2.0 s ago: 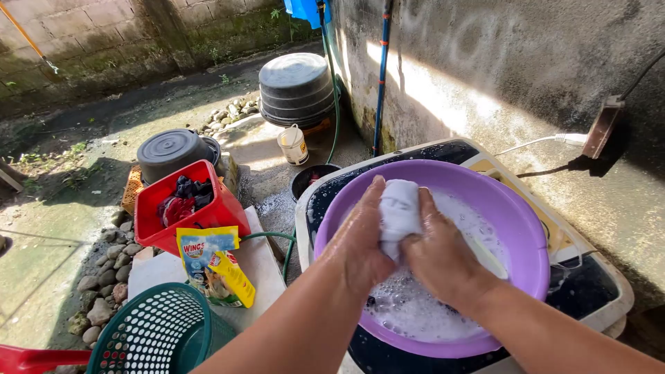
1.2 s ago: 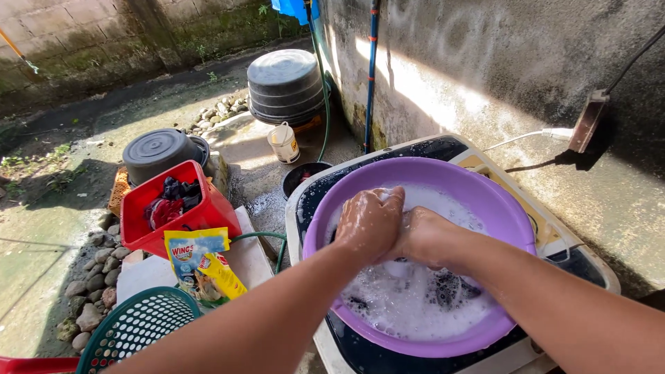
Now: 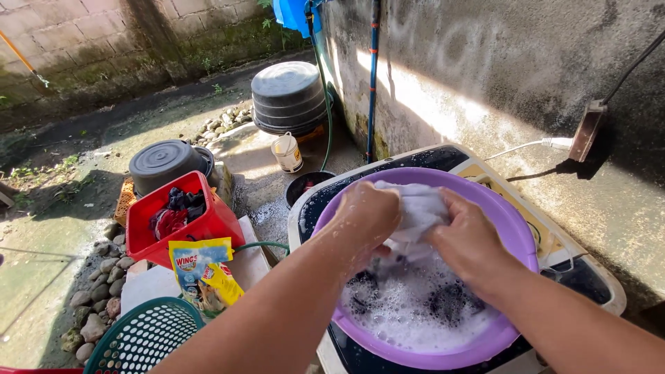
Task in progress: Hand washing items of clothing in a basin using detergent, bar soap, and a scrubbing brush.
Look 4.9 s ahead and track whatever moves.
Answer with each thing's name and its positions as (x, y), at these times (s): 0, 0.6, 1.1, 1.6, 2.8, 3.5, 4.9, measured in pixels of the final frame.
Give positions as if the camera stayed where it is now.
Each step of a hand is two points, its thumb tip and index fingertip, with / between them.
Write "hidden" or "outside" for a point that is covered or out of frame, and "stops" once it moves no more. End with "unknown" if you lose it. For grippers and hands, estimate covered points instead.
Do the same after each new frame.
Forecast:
small white garment: (414, 216) (385, 186) (427, 236) (333, 201) hidden hidden (133, 253)
left hand: (401, 188)/(410, 200) (392, 174)/(401, 187) (444, 190)/(432, 202) (363, 148)/(372, 172) (86, 189)/(111, 201) (383, 281)/(387, 265) (411, 215)/(393, 199)
right hand: (409, 236)/(402, 211) (379, 251)/(399, 166) (400, 257)/(403, 258) (357, 194)/(352, 202) (114, 165)/(147, 187) (404, 302)/(423, 269) (460, 316)/(444, 277)

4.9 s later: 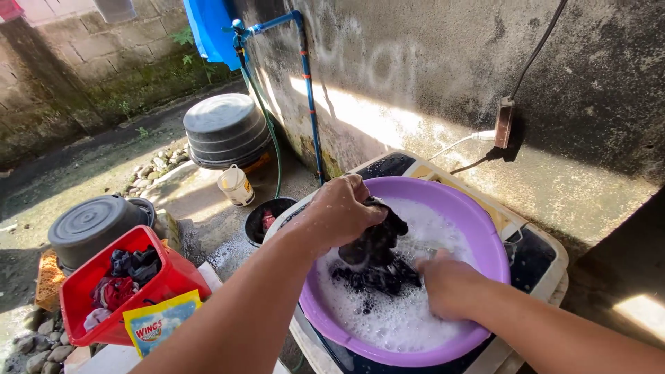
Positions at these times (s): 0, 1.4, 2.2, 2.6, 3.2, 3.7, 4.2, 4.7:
black garment: (372, 244) (397, 240) (409, 237) (395, 238) (379, 208) (390, 257) (386, 260) (391, 271)
left hand: (384, 215)/(365, 205) (386, 187)/(377, 182) (371, 224)/(377, 216) (342, 234)/(347, 228) (377, 144)/(397, 170) (356, 212)/(386, 237) (380, 213)/(405, 226) (382, 259)/(385, 269)
right hand: (442, 298)/(420, 267) (417, 232)/(413, 248) (439, 205)/(423, 206) (472, 194)/(457, 200) (413, 212)/(379, 218) (391, 209)/(390, 223) (380, 202)/(387, 219) (418, 295)/(414, 285)

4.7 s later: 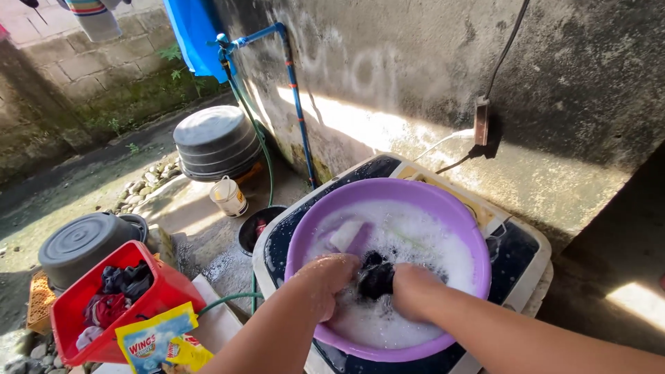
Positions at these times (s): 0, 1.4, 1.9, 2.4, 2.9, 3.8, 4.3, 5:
black garment: (375, 276) (337, 241) (370, 249) (369, 272) (350, 259) (304, 249) (363, 270) (315, 234)
left hand: (365, 264)/(368, 275) (357, 215)/(382, 238) (337, 206)/(366, 221) (367, 249)/(371, 272) (345, 221)/(357, 229) (366, 275)/(364, 256) (347, 231)/(356, 249) (348, 222)/(369, 222)
right hand: (402, 299)/(399, 289) (322, 230)/(313, 204) (385, 204)/(402, 211) (382, 276)/(373, 263) (324, 223)/(339, 225) (303, 248)/(299, 239) (375, 231)/(398, 225) (307, 231)/(303, 239)

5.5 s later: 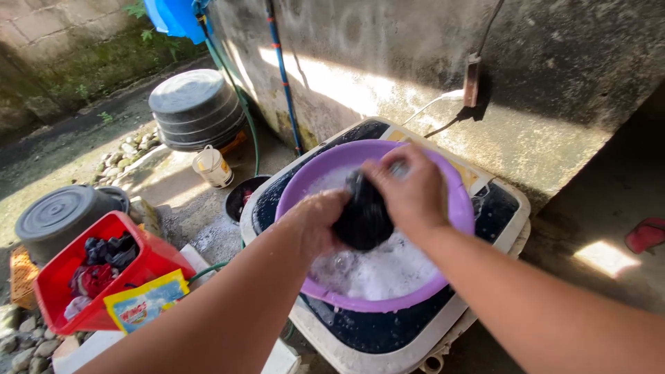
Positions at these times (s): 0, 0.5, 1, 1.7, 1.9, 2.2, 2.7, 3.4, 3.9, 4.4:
black garment: (364, 213) (359, 250) (353, 224) (355, 248) (367, 222) (352, 165) (361, 170) (357, 172) (376, 187) (388, 227)
left hand: (355, 191)/(367, 202) (368, 206)/(380, 228) (333, 185)/(350, 184) (363, 233)/(338, 231) (364, 256)/(330, 188) (341, 169)/(340, 154) (344, 166)/(349, 155) (338, 141)/(338, 162) (377, 97)/(373, 133) (386, 137)/(374, 174)
right hand: (366, 167)/(384, 166) (349, 205)/(357, 192) (340, 150)/(348, 161) (380, 242)/(376, 231) (361, 221)/(360, 211) (391, 128)/(377, 119) (383, 187)/(377, 176) (331, 222)/(331, 137) (346, 190)/(350, 186) (354, 221)/(370, 225)

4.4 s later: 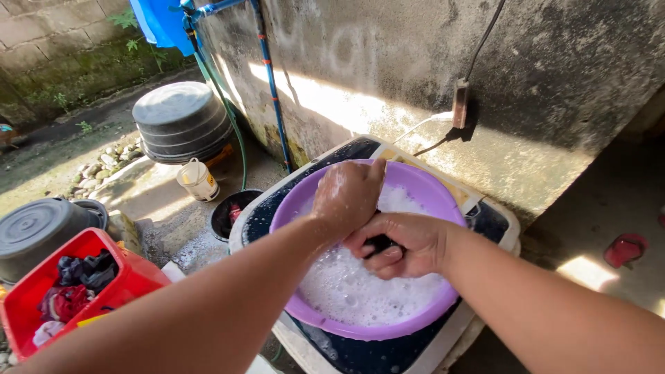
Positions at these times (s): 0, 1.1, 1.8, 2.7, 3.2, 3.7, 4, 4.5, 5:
black garment: (380, 243) (90, 282) stops
black garment: hidden hidden (326, 219) (392, 197) (368, 211) (363, 214) (360, 215) (373, 245) (364, 243)
left hand: (385, 157)/(371, 192) outside (280, 216)/(285, 222) (347, 176)/(385, 209) (335, 154)/(322, 168) (325, 168)/(364, 183) (342, 174)/(363, 184) (372, 204)/(386, 226) (339, 195)/(329, 204)
right hand: (354, 241)/(370, 245) outside/(51, 231) (349, 245)/(361, 239) (400, 147)/(379, 163) (413, 191)/(415, 191) (325, 169)/(323, 185) (381, 188)/(371, 213) (332, 232)/(357, 221) (371, 220)/(388, 219)

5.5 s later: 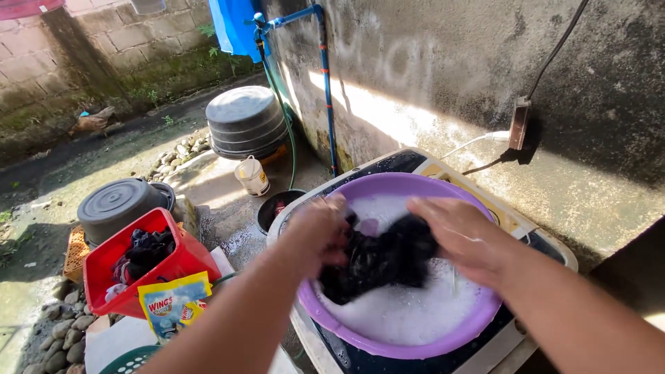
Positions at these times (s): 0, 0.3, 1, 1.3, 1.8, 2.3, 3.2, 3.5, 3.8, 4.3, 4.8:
black garment: (378, 258) (352, 275) (412, 245) (394, 237) (371, 269) (380, 255) (371, 264) (340, 231) (373, 244) (365, 254) (385, 273)
left hand: (339, 197)/(345, 212) (371, 217)/(378, 220) (370, 212)/(390, 237) (397, 212)/(407, 228) (369, 258)/(368, 266) (388, 210)/(406, 226) (362, 197)/(374, 217) (369, 224)/(374, 239) (359, 211)/(376, 223) (352, 205)/(371, 211) (378, 290)/(369, 284)
right hand: (413, 202)/(400, 217) (329, 236)/(338, 237) (406, 202)/(413, 211) (381, 196)/(386, 192) (386, 279)/(392, 271) (357, 210)/(363, 211) (403, 229)/(419, 227) (329, 226)/(325, 221) (393, 205)/(391, 206) (334, 222)/(355, 229) (398, 276)/(396, 268)

